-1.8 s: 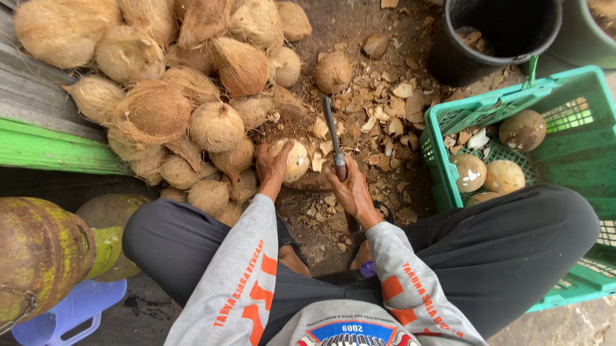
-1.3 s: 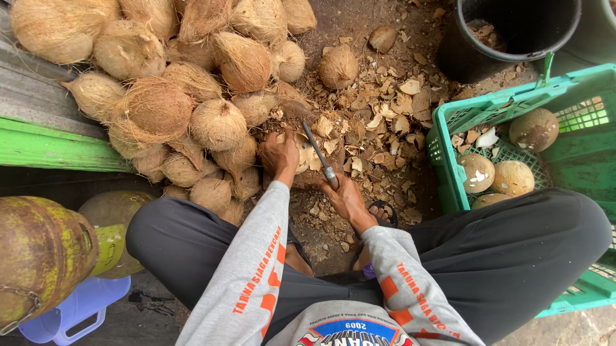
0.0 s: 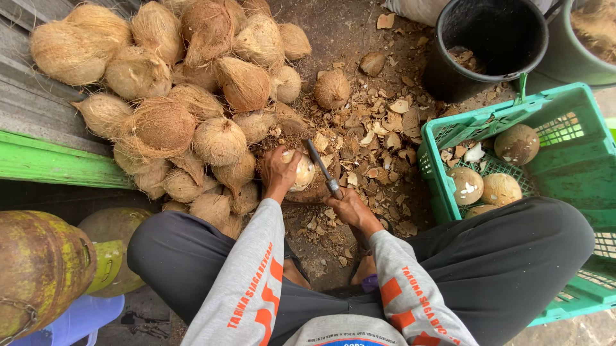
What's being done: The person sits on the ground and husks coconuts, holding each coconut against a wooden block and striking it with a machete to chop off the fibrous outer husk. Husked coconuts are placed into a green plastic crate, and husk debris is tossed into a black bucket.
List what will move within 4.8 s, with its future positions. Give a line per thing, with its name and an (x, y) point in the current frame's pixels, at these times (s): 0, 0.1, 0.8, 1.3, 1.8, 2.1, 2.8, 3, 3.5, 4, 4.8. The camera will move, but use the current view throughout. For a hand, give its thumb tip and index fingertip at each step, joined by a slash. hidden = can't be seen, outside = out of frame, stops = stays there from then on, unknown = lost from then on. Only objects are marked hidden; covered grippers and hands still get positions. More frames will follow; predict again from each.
pale partly shelled coconut: (296, 171) (295, 171) (302, 173) (307, 172) (304, 172) (298, 170) (300, 169) (301, 169) (300, 169) (306, 167) (309, 164)
machete with wooden handle: (332, 185) (331, 182) (339, 194) (344, 189) (356, 185) (353, 182) (331, 198) (343, 188) (346, 183) (340, 189) (336, 194)
left hand: (299, 153)/(281, 149) (299, 154)/(283, 153) (290, 152)/(293, 164) (293, 153)/(295, 165) (288, 150)/(293, 163) (296, 145)/(286, 154) (286, 146)/(288, 164) (287, 147)/(287, 167) (288, 146)/(287, 166) (291, 147)/(295, 156) (292, 145)/(300, 156)
right hand: (327, 199)/(339, 201) (326, 200)/(338, 206) (334, 200)/(346, 210) (344, 198)/(348, 204) (347, 194)/(355, 204) (341, 191)/(350, 203) (328, 201)/(334, 204) (336, 195)/(344, 206) (336, 193)/(343, 202) (334, 194)/(341, 202) (337, 199)/(343, 204)

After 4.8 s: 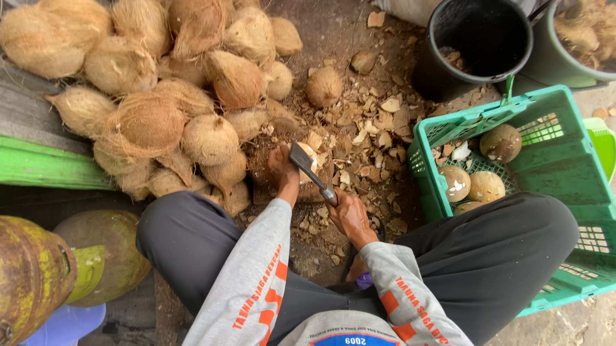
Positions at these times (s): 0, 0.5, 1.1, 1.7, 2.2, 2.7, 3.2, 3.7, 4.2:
pale partly shelled coconut: (300, 162) (299, 162) (297, 166) (277, 166) (280, 169) (289, 164) (293, 165) stops
machete with wooden handle: (327, 192) (346, 182) (345, 177) (325, 178) (319, 188) (330, 184) (328, 184) stops
left hand: (283, 143)/(290, 154) (283, 142)/(285, 154) (310, 162)/(284, 139) (294, 185)/(271, 140) (293, 186)/(274, 148) (282, 141)/(285, 143) (284, 146)/(288, 153) (285, 148)/(286, 151) (289, 148)/(287, 146)
right hand: (329, 197)/(334, 203) (338, 192)/(341, 201) (335, 189)/(342, 199) (315, 190)/(324, 199) (311, 197)/(320, 200) (322, 193)/(329, 196) (320, 189)/(326, 195) (319, 191)/(322, 200) (321, 194)/(320, 201)

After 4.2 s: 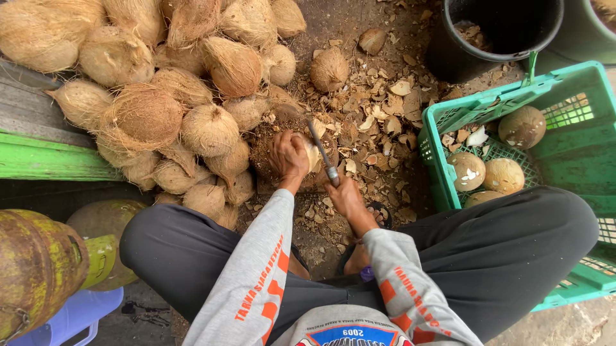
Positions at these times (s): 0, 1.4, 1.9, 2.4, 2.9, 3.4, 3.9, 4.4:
pale partly shelled coconut: (300, 155) (273, 162) (288, 155) (294, 157) stops
machete with wooden handle: (331, 172) (333, 172) (331, 172) (331, 173) (334, 171) (329, 176) (332, 174) (348, 161)
left hand: (294, 135)/(292, 133) (278, 148)/(263, 145) (290, 136)/(276, 135) (287, 139)/(275, 138) (291, 139)/(273, 134) (292, 144)/(281, 138) stops
right hand: (327, 183)/(326, 190) (328, 187)/(337, 187) (323, 183)/(326, 182) (322, 182)/(328, 180) (326, 180)/(329, 189) (321, 184)/(328, 194) (325, 188)/(325, 195) (333, 170)/(340, 183)

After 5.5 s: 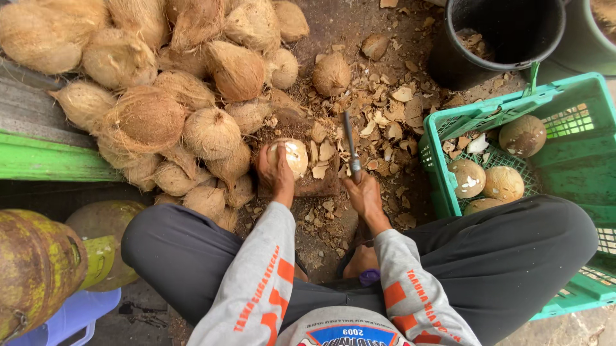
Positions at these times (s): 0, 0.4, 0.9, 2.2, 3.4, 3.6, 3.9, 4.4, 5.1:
machete with wooden handle: (354, 163) (337, 173) (334, 180) (329, 178) (327, 179) (324, 180) (328, 177) (336, 174) (333, 180)
left hand: (280, 146)/(269, 145) (280, 142)/(276, 151) (286, 145)/(281, 149) (285, 142)/(277, 146) (279, 144)/(277, 157) (280, 144)/(277, 155) (283, 146)/(279, 157) (282, 143)/(279, 152) (287, 143)/(282, 149)
right hand: (345, 178)/(352, 187) (326, 182)/(332, 193) (322, 188)/(325, 196) (318, 186)/(324, 195) (318, 189)/(324, 199) (320, 195)/(320, 202) (319, 189)/(327, 199) (321, 182)/(327, 195) (322, 184)/(324, 196)

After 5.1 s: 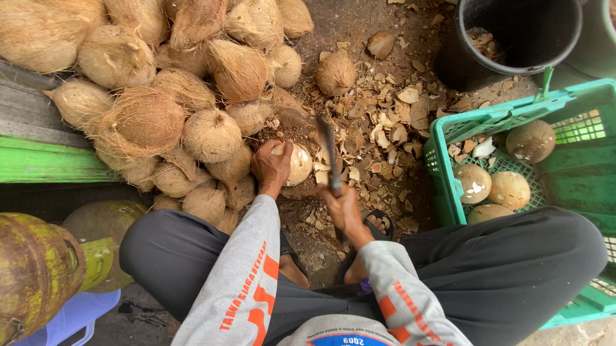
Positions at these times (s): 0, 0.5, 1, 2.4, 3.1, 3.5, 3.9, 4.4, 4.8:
left hand: (289, 141)/(283, 148) (290, 141)/(283, 148) (296, 151)/(278, 144) (294, 143)/(289, 145) (292, 140)/(288, 141) (291, 143)/(287, 148) (295, 148)/(276, 140) (285, 140)/(277, 140) (296, 151)/(285, 147)
right hand: (323, 185)/(326, 197) (319, 199)/(323, 209) (318, 194)/(328, 206) (323, 189)/(325, 201) (326, 184)/(334, 196) (321, 189)/(327, 199) (320, 195)/(331, 204) (321, 194)/(332, 202) (330, 192)/(333, 202)

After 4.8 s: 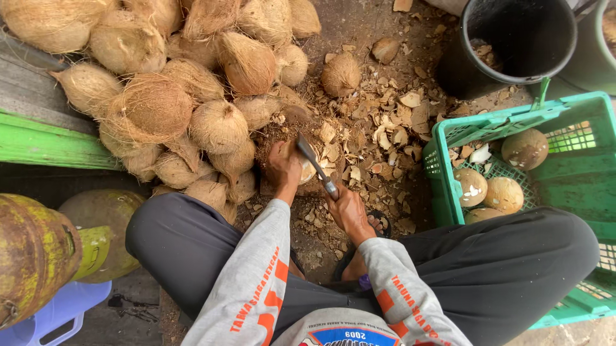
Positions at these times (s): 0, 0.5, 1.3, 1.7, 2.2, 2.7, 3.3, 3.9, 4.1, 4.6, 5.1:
machete with wooden handle: (329, 186) (325, 187) (338, 185) (338, 182) (332, 181) (334, 181) (338, 176) (336, 182) (343, 174) (326, 182) (323, 185)
left hand: (296, 149)/(286, 146) (298, 139)/(285, 138) (295, 147)/(293, 149) (302, 152)/(297, 143) (300, 146)/(292, 142) (295, 146)/(292, 143) (309, 154)/(290, 142) (288, 136)/(283, 150) (295, 139)/(277, 144) (291, 140)/(287, 144) (282, 138)/(284, 151)
right hand: (329, 191)/(332, 202) (317, 192)/(323, 202) (327, 188)/(333, 199) (328, 196)/(335, 206) (322, 192)/(329, 205) (324, 191)/(327, 201) (327, 189)/(335, 200) (326, 195)/(330, 203) (333, 187)/(335, 195) (316, 192)/(319, 202) (325, 191)/(326, 198)

